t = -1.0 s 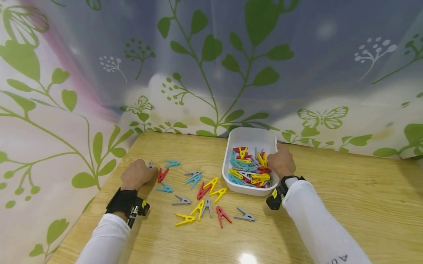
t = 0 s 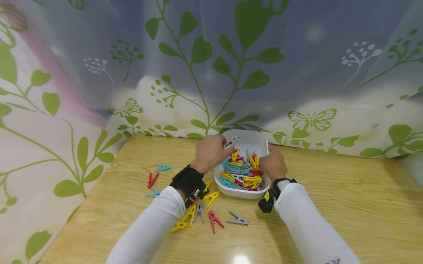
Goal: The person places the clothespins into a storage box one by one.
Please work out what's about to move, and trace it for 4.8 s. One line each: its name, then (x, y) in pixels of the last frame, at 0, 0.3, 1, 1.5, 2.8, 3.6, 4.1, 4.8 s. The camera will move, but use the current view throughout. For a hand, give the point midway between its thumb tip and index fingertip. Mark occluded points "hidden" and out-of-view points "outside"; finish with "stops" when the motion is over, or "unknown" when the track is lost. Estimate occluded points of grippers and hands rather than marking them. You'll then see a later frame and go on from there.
gray clothespin: (231, 143) (249, 157) (249, 157) (249, 157) (249, 157) (249, 157) hidden hidden
light blue clothespin: (163, 168) (163, 168) (163, 168) (163, 168) (163, 166) (209, 141) (243, 152) hidden
left hand: (229, 148) (236, 144) (213, 147) (168, 156) (163, 164) (205, 143) (235, 145) (215, 149)

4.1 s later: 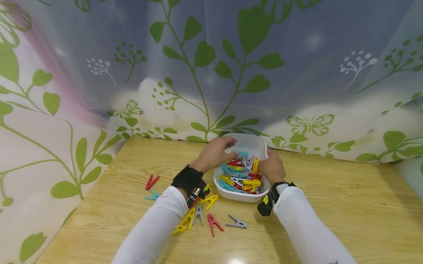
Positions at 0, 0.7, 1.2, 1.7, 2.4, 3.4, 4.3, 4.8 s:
red clothespin: (152, 182) (152, 182) (152, 182) (152, 182) (150, 176) (222, 145) hidden hidden
left hand: (235, 149) (215, 152) (178, 159) (157, 174) (154, 179) (225, 150) (192, 158) (176, 176)

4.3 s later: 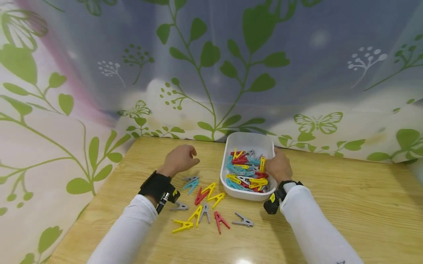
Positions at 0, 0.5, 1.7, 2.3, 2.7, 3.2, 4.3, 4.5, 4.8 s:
light blue clothespin: (161, 193) (161, 193) (165, 193) (176, 167) (229, 154) hidden hidden hidden hidden
left hand: (199, 157) (183, 175) (165, 189) (179, 168) (226, 156) (237, 152) (187, 179) (189, 180) (190, 180)

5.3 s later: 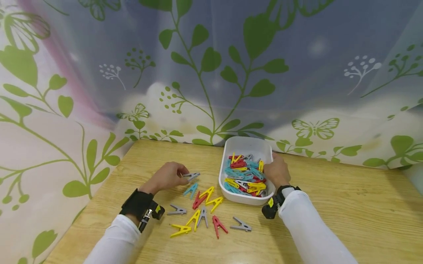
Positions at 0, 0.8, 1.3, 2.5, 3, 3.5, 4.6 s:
gray clothespin: (192, 175) (242, 154) hidden hidden hidden hidden hidden
light blue clothespin: (192, 190) hidden hidden (192, 189) (189, 174) (221, 154) hidden
left hand: (191, 175) (238, 155) (229, 155) (189, 192) (185, 179) (216, 160) (205, 171)

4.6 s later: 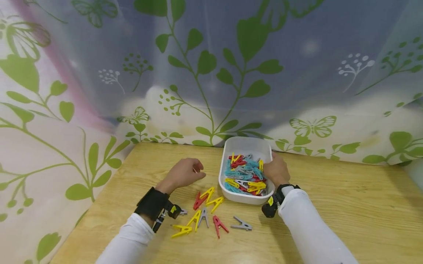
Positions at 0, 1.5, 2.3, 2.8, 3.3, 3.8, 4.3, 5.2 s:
gray clothespin: (183, 212) (180, 202) (228, 161) hidden hidden hidden hidden hidden
red clothespin: (200, 201) (200, 201) (200, 201) (200, 201) (200, 201) (200, 201) (198, 204) (191, 200)
left hand: (205, 171) (178, 198) (226, 163) (240, 155) (213, 167) (199, 190) (200, 197) (196, 192)

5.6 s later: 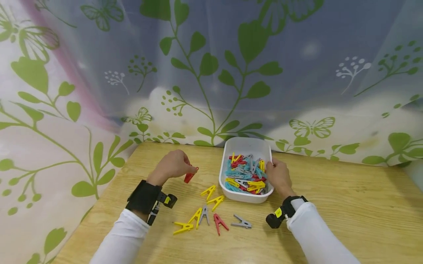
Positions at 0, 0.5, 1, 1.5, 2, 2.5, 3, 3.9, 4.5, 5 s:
red clothespin: (190, 175) (227, 161) hidden hidden hidden hidden hidden hidden hidden hidden
yellow clothespin: (210, 192) (210, 192) (210, 192) (210, 192) (210, 192) (209, 191) (206, 169) (233, 155) (250, 165) (250, 165)
left hand: (194, 172) (228, 157) (236, 152) (214, 168) (209, 190) (206, 193) (204, 177) (229, 160) (236, 154) (205, 185)

